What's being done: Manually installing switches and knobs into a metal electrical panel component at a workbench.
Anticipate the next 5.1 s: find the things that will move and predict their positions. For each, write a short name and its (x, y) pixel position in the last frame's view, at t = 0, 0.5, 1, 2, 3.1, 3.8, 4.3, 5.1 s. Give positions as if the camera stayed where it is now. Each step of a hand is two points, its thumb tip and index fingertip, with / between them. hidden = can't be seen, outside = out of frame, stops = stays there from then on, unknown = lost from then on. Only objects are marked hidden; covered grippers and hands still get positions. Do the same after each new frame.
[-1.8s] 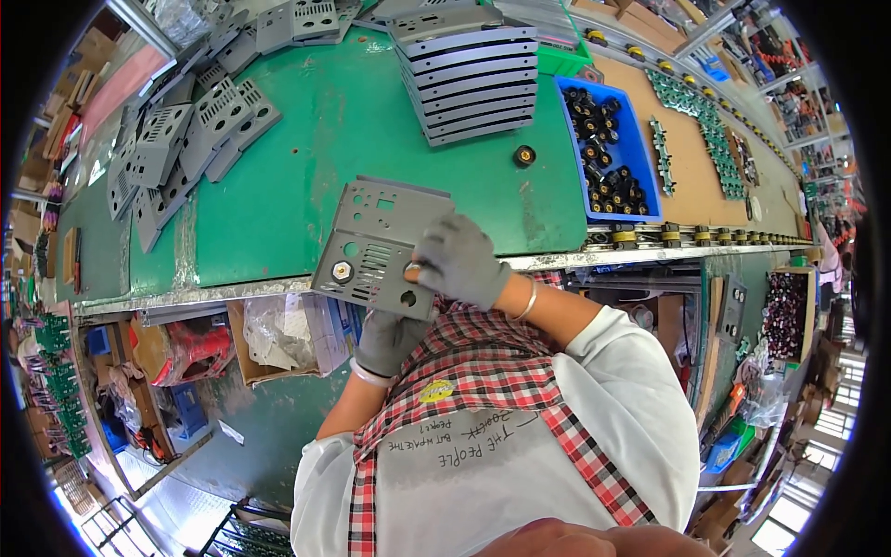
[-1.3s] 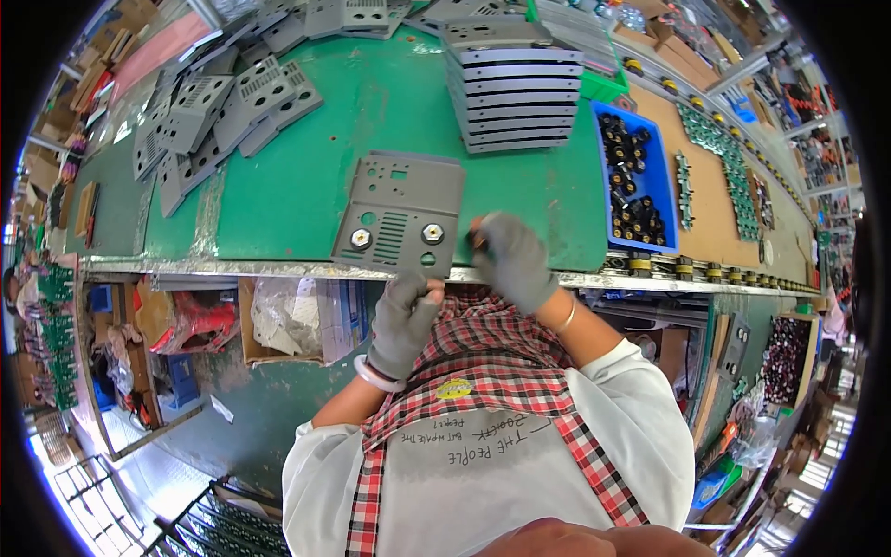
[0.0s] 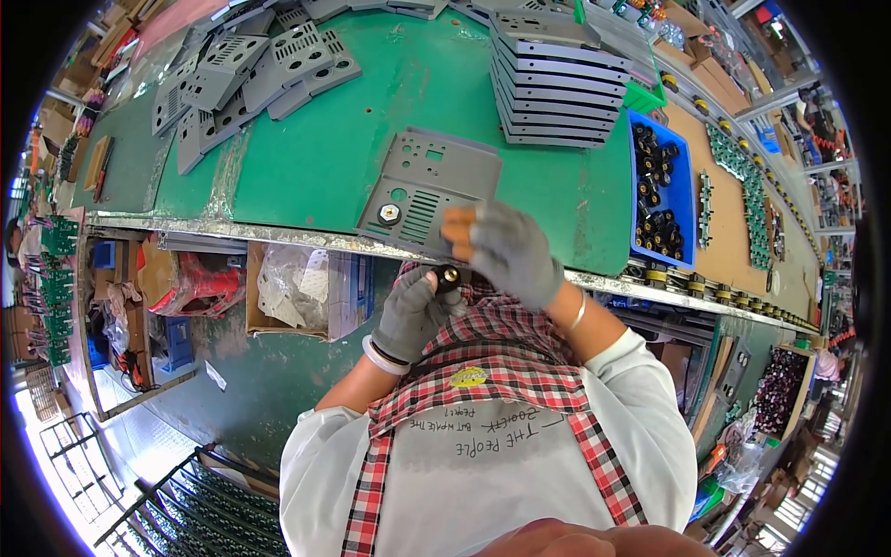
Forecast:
gray perforated metal panel: (432, 194) (431, 218) (441, 215) (445, 207) (449, 208) (462, 198) (456, 194) (493, 169)
black knob with brass center: (447, 277) (445, 274) (454, 278) (459, 266) (465, 263) hidden hidden hidden
left hand: (418, 270)/(447, 265) (428, 279)/(445, 266) (435, 276)/(457, 254) (436, 266)/(463, 250) (441, 263)/(471, 251) (465, 253)/(491, 236) (466, 238)/(479, 235) (478, 228)/(491, 240)
right hand: (460, 256)/(451, 230) (456, 254)/(442, 239) (467, 282)/(459, 271) (462, 270)/(470, 256) (480, 253)/(488, 239) (495, 251)/(499, 227) (484, 250)/(487, 227) (549, 218)/(545, 202)

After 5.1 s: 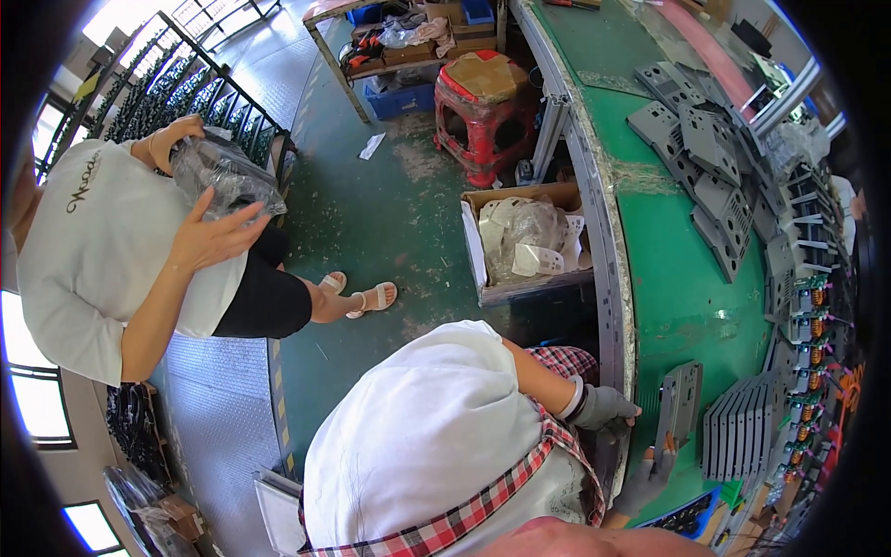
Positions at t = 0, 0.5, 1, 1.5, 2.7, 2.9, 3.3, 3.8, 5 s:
gray perforated metal panel: (678, 405) (706, 424) (777, 417) (775, 409) stops
gray perforated metal panel: (721, 202) (721, 202) (721, 202) (721, 202) (742, 300) (690, 335) (663, 346) (651, 364) (675, 403)
left hand: (639, 411)/(630, 423) (625, 409)/(623, 418) (611, 404)/(609, 417) (678, 367)/(670, 365) (763, 287)/(769, 288) (719, 328)/(718, 328) (650, 398)/(667, 394) (605, 395)/(618, 408) (652, 460)/(663, 448)
right hand: (651, 458)/(661, 450) (692, 486)/(699, 468) (762, 468)/(771, 457) (756, 471)/(767, 455) (648, 505)/(658, 505) (645, 507)/(654, 506) (662, 524)/(667, 522) (681, 461)/(699, 463) (659, 436)/(678, 435)

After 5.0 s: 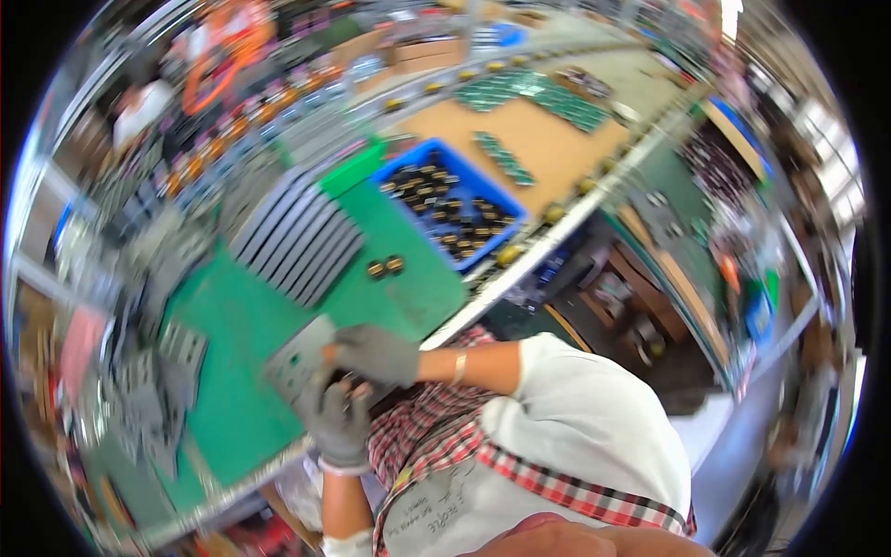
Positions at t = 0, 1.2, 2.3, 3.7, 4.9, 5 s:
gray perforated metal panel: (309, 365) (309, 365) (349, 393) (344, 376) (316, 378) (316, 378)
black knob with brass center: (348, 386) (339, 418) (346, 429) hidden hidden (316, 415)
black knob with brass center: (376, 270) (376, 270) (376, 270) (376, 270) (341, 378) (344, 399)
left hand: (362, 383)/(343, 385) (329, 421)/(343, 399) (343, 441)/(351, 421) (331, 435)/(352, 405) (325, 418)/(308, 410) (348, 413)/(330, 399)
right hand: (345, 373)/(330, 354) (362, 420)/(340, 409) (345, 403)/(336, 396) (359, 417)/(349, 411) (352, 378)/(340, 354) (358, 408)/(339, 376)

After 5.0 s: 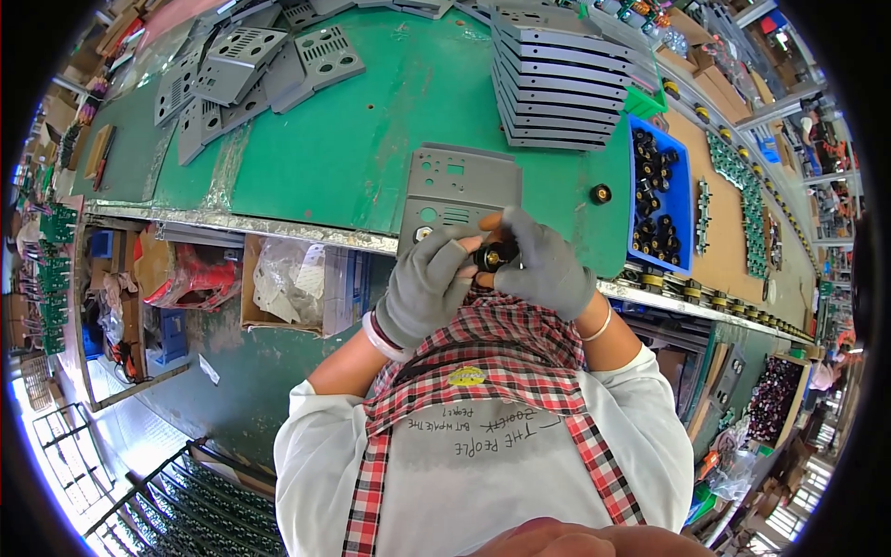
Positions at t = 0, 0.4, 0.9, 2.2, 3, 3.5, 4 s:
gray perforated metal panel: (461, 203) (461, 203) (461, 203) (461, 203) (463, 209) (428, 245) (431, 240)
black knob with brass center: (423, 234) (423, 234) (423, 234) (423, 234) (426, 237) (384, 260) (383, 252)
black knob with brass center: (494, 256) (500, 265) (468, 281) (458, 279) (466, 292) (458, 279) hidden
left hand: (469, 267)/(474, 242) (481, 285)/(488, 268) (468, 304)/(473, 294) (430, 266)/(464, 266) (448, 282)/(469, 287) (458, 309)/(461, 293) (460, 302)/(460, 275)
right hand: (485, 272)/(497, 230) (482, 296)/(510, 243) (462, 295)/(470, 272) (476, 287)/(465, 269) (485, 186)/(483, 169) (462, 232)/(462, 220) (462, 286)/(457, 273)

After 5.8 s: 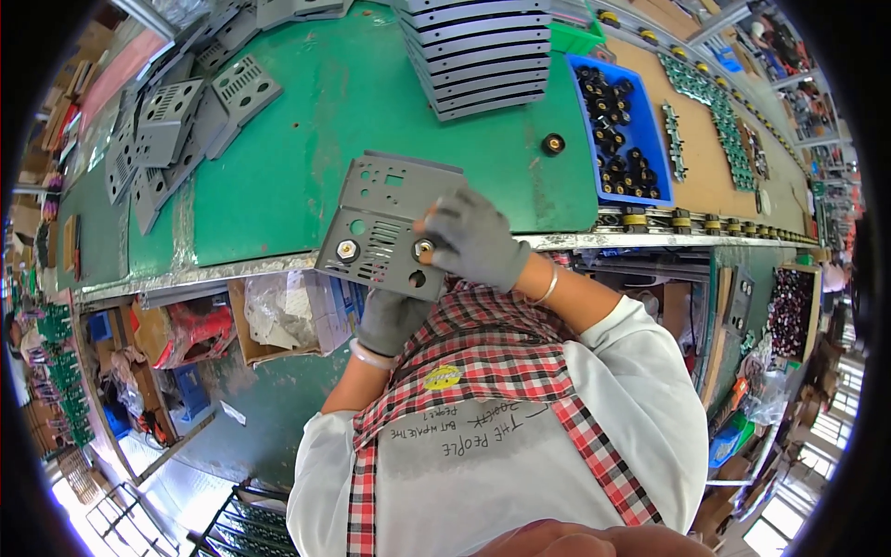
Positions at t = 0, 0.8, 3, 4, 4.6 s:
gray perforated metal panel: (391, 224) (381, 184) (392, 207) (397, 204) (400, 192)
black knob with brass center: (347, 251) (341, 212) (351, 237) (356, 232) (368, 226)
black knob with brass center: (423, 251) (416, 201) hidden hidden hidden
black knob with brass center: (553, 143) (451, 271) (423, 269) (429, 254) hidden
left hand: (408, 279)/(418, 247) (450, 286)/(442, 274) (400, 265)/(425, 245) (402, 262)/(427, 240) (435, 268)/(442, 247)
right hand: (434, 252)/(435, 224) (455, 290)/(458, 243) (439, 261)/(431, 251) (439, 246)/(454, 235) (447, 248)/(439, 220)

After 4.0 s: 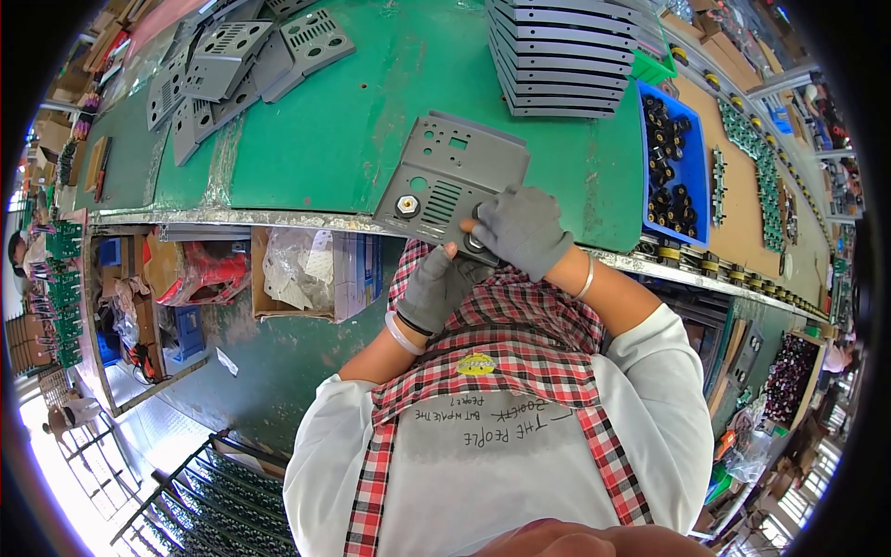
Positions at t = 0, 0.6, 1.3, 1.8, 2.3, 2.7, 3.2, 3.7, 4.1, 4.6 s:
gray perforated metal panel: (454, 185) (462, 174) outside outside outside outside stops
gray perforated metal panel: (271, 65) (271, 65) (270, 73) (318, 41) (398, 147) (411, 143) (448, 175) (471, 169) (461, 170) (457, 170)
left hand: (449, 244)/(474, 228) (479, 257)/(486, 238) (282, 98)/(276, 93) (345, 54)/(331, 52) (467, 149)/(453, 146) (421, 230)/(422, 204) (462, 260)/(471, 247) (491, 255)/(501, 242) (498, 244)/(503, 237) (491, 245)/(498, 234)
right hand: (484, 236)/(500, 229) (495, 239)/(494, 211) outside (625, 21)/(609, 8) (597, 16)/(587, 3) (656, 158)/(666, 140) (638, 168)/(641, 157) (671, 162)/(669, 158) (575, 169)/(574, 153) (602, 193)/(617, 176)

